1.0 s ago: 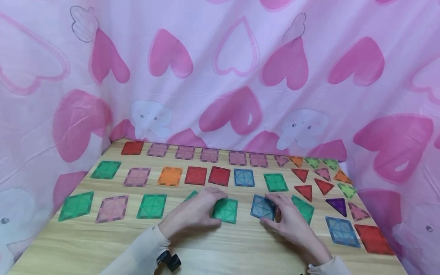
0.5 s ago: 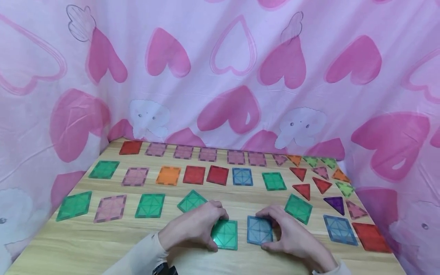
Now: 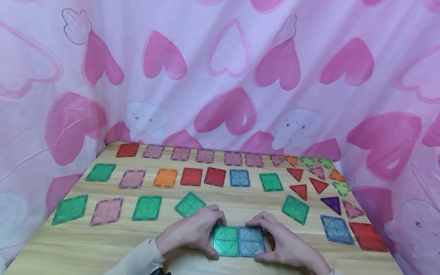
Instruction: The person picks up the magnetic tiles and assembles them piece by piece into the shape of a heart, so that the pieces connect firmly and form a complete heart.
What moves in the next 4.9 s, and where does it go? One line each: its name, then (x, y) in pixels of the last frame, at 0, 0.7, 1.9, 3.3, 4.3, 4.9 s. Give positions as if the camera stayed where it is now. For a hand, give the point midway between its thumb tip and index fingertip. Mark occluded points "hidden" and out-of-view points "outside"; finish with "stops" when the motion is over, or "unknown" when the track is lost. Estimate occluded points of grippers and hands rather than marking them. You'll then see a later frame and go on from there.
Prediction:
green square magnetic tile: (225, 241) (228, 243) (234, 244) (238, 243) (233, 235) (233, 235)
blue square magnetic tile: (252, 241) (254, 247) (261, 248) (265, 246) (259, 237) (259, 237)
green square magnetic tile: (295, 209) (289, 213) (260, 219) (263, 218) (255, 211) (255, 211)
blue square magnetic tile: (239, 178) (239, 178) (239, 178) (234, 203) (233, 209) (234, 210)
blue square magnetic tile: (337, 230) (337, 230) (337, 230) (337, 230) (336, 228) (319, 227)
left hand: (224, 246) (224, 245) (234, 231) (232, 224) (229, 228) (230, 229)
right hand: (250, 242) (291, 214) (263, 227) (270, 221) (328, 216) (315, 233)

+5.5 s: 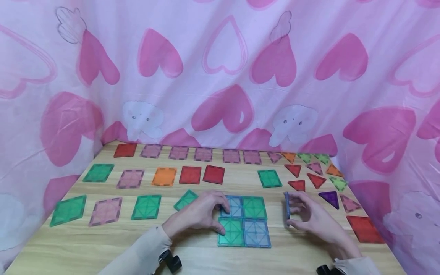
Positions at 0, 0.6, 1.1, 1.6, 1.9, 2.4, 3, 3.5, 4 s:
blue square magnetic tile: (287, 209) (268, 201) (269, 202) (272, 202) (274, 203) (270, 203) stops
green square magnetic tile: (269, 179) (269, 179) (269, 179) (269, 179) (269, 179) (269, 179) (267, 178) (249, 178) (250, 187)
left hand: (229, 226) (229, 225) (230, 225) (230, 225) (230, 225) (251, 196) (267, 183) (250, 181) (244, 191)
right hand: (288, 209) (270, 200) (269, 205) (278, 202) (279, 203) (273, 203) stops

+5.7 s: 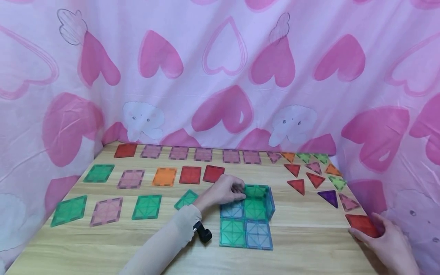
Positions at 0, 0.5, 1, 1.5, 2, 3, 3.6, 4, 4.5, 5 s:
green square magnetic tile: (233, 233) (233, 233) (233, 233) (233, 233) (233, 233) (229, 229) (233, 225) stops
blue square magnetic tile: (258, 235) (258, 235) (258, 235) (258, 235) (258, 235) (255, 233) (258, 227) stops
red square magnetic tile: (363, 227) (361, 227) (330, 220) (286, 225) (278, 233) (272, 229) (274, 221) stops
red square magnetic tile: (213, 174) (213, 174) (213, 174) (213, 174) (213, 174) (213, 174) (213, 174) (215, 173) (219, 175) (224, 178)
left hand: (247, 197) (247, 196) (247, 196) (247, 195) (247, 196) (246, 196) (245, 188) (216, 174) (217, 177) (220, 183)
right hand: (369, 223) (365, 231) (329, 219) (289, 227) (281, 230) (272, 221) (274, 217) stops

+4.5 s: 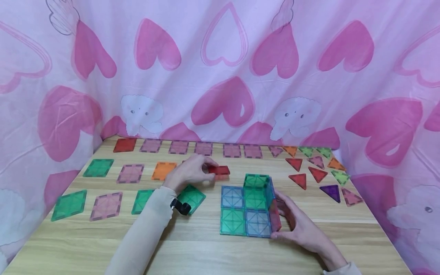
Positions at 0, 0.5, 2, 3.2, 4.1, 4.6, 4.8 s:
green square magnetic tile: (233, 222) (233, 222) (233, 222) (240, 218) stops
blue square magnetic tile: (258, 223) (258, 223) (258, 223) (265, 220) stops
green square magnetic tile: (256, 199) (256, 199) (256, 199) (261, 195) stops
blue square magnetic tile: (232, 196) (232, 196) (232, 196) (239, 194) stops
blue square magnetic tile: (270, 192) (270, 192) (270, 192) (276, 189) stops
green square magnetic tile: (256, 180) (256, 180) (256, 180) (262, 178) stops
red square magnetic tile: (275, 217) (275, 217) (275, 217) (282, 213) stops
red square magnetic tile: (219, 170) (225, 173) (239, 178) (239, 177) (243, 176) stops
pink square magnetic tile: (232, 150) (232, 150) (232, 155) (216, 171) (223, 186) stops
left hand: (217, 172) (220, 178) (231, 166) (220, 171) (231, 181) (232, 186) (231, 190)

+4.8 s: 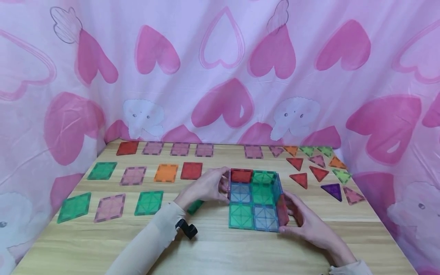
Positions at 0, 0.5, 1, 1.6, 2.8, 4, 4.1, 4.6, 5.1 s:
pink square magnetic tile: (226, 184) (224, 166) stops
pink square magnetic tile: (253, 152) (253, 152) (253, 152) (238, 157) (217, 193) (223, 187) stops
left hand: (232, 190) (231, 173) (242, 160) (235, 164) (218, 194) (219, 189) (210, 192) (192, 205) (197, 205)
right hand: (281, 210) (285, 209) (285, 210) (285, 209) (285, 209) (272, 188) stops

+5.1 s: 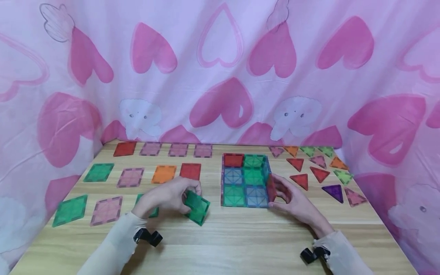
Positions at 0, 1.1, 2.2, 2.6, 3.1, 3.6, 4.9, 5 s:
green square magnetic tile: (196, 208) (257, 212) (262, 202) stops
red square magnetic tile: (190, 171) (190, 171) (190, 171) (190, 171) (190, 172) (190, 177) (236, 204) (236, 203)
left hand: (195, 208) (252, 219) (203, 153) (190, 165) (186, 170) (191, 176) (227, 211) (225, 209)

